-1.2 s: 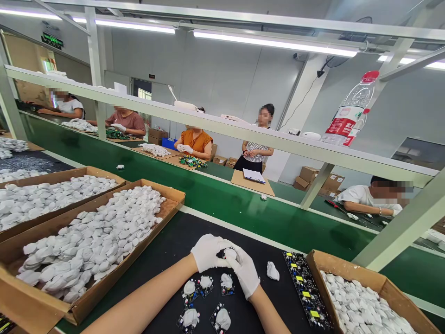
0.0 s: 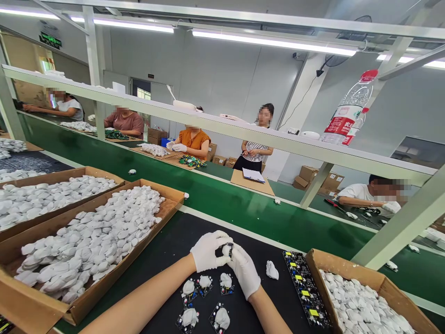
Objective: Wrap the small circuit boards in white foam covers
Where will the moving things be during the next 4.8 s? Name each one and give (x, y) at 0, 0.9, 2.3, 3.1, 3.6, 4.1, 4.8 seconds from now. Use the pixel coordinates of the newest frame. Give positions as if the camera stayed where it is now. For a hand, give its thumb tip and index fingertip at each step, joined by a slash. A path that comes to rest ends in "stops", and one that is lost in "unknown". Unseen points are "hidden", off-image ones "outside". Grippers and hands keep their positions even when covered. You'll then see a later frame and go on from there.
left hand: (227, 259)/(233, 243) (228, 262)/(232, 247) (229, 261)/(231, 243) (227, 261)/(231, 246) (228, 267)/(229, 249) (230, 267)/(231, 248) (229, 271)/(231, 249)
right hand: (232, 247)/(226, 245) (228, 251)/(226, 256) (228, 252)/(224, 252) (224, 253)/(222, 253) (225, 252)/(224, 257) (232, 248)/(230, 259) (223, 254)/(225, 256)

